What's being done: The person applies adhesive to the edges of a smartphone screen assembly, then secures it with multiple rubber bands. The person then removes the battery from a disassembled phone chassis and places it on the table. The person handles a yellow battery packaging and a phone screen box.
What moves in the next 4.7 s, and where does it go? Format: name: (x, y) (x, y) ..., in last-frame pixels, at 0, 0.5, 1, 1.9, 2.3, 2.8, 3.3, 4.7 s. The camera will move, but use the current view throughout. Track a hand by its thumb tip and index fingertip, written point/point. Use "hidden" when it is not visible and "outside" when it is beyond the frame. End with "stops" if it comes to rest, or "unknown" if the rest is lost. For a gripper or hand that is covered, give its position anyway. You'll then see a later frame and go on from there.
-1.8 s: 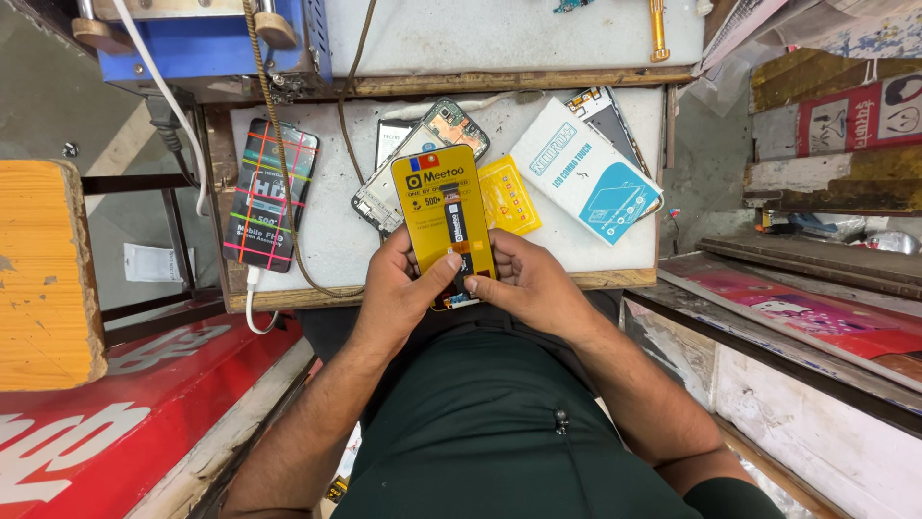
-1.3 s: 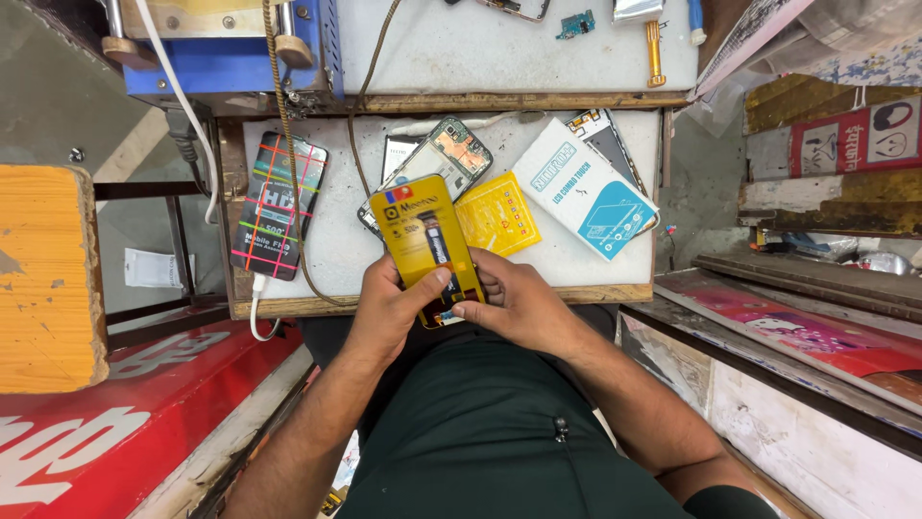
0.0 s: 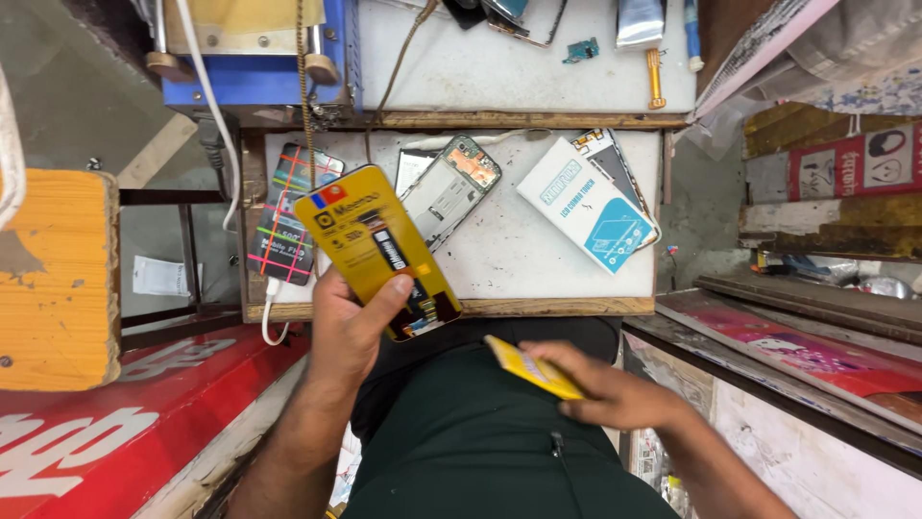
yellow Meetoo phone screen: (377, 252) (460, 265) (437, 286) (502, 262) (494, 250) (407, 189) (399, 197) (421, 234)
yellow bubble pouch: (536, 369) (533, 274) (549, 259) (579, 233) (588, 223) (513, 268) (500, 272) (515, 331)
left hand: (403, 282)/(402, 259) (472, 293)/(460, 252) (427, 321)/(425, 251) (484, 325)/(468, 230) (478, 319)/(477, 276) (457, 269)/(441, 230) (471, 250)/(462, 232) (482, 279)/(479, 262)
right hand: (570, 412)/(528, 355) (529, 301)/(542, 223) (523, 317)/(555, 246) (545, 237)/(574, 181) (552, 250)/(587, 174) (509, 299)/(521, 220) (499, 301)/(505, 228) (518, 302)/(513, 298)

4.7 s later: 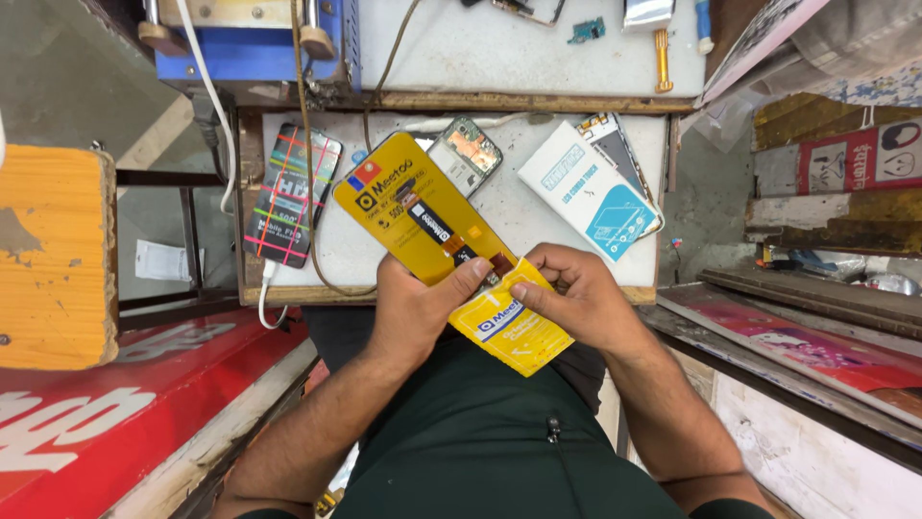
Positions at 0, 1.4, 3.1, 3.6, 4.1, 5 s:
yellow Meetoo phone screen: (421, 219) (466, 252) hidden hidden hidden hidden
yellow bubble pouch: (514, 319) (520, 311) (464, 163) hidden hidden hidden
white and blue LCD box: (589, 192) (589, 192) (589, 192) (589, 192) (575, 205) (599, 199)
disassembled phone chassis: (452, 167) (452, 167) (452, 167) (452, 167) (452, 167) (487, 218)
left hand: (481, 265)/(479, 248) (476, 262)/(472, 241) (408, 183)/(406, 147) unknown
right hand: (518, 290)/(513, 286) (548, 267)/(468, 293) (605, 224)/(598, 205) (567, 261)/(567, 256) (559, 260)/(597, 211) (587, 246)/(644, 204)

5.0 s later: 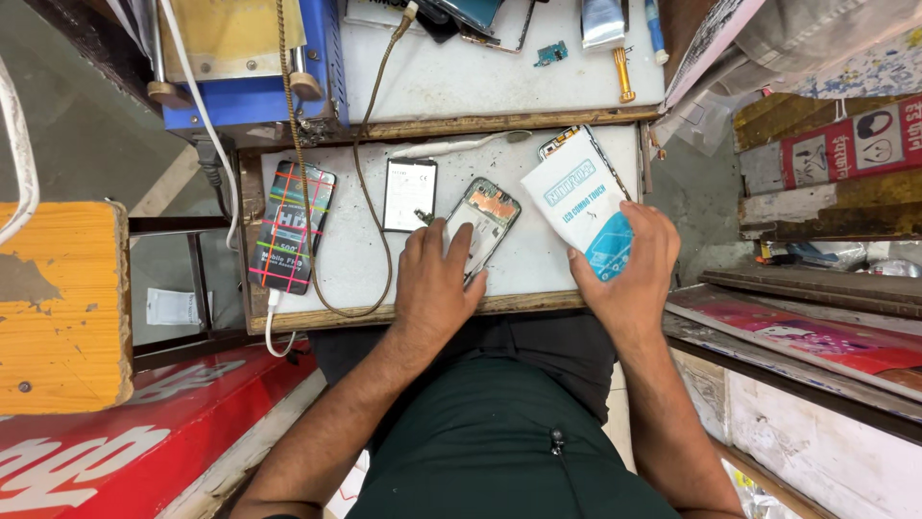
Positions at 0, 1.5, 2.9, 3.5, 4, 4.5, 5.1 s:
dark phone panel with white rim: (592, 153) (608, 178) stops
small dark circuit board: (424, 216) (428, 227) (449, 297) (454, 298) (455, 300) (457, 299) (467, 288)
left hand: (481, 272)/(459, 223) (419, 234)/(415, 224) (436, 292)/(444, 282) (439, 291)/(447, 282) (449, 312)/(451, 289) (449, 306)/(448, 286) (454, 298)/(454, 279)
right hand: (578, 253)/(626, 207) (468, 301)/(463, 274) (490, 292)/(486, 266) (488, 292)/(487, 268) (495, 290)/(490, 268) (484, 322)/(474, 307) (493, 309)/(481, 289)

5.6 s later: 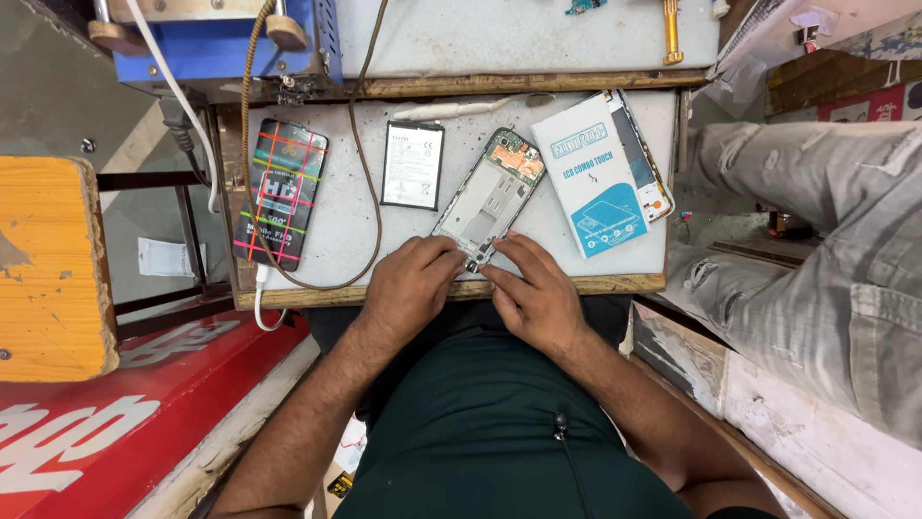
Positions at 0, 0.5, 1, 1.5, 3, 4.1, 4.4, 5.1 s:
left hand: (461, 272)/(461, 256) (459, 270)/(458, 251) (443, 284)/(459, 254) (469, 280)/(467, 250) stops
right hand: (498, 289)/(484, 269) (493, 289)/(478, 264) (492, 286)/(482, 262) (507, 277)/(498, 253) (533, 251)/(521, 213) (518, 282)/(489, 262) (519, 282)/(485, 267) (519, 292)/(490, 263)

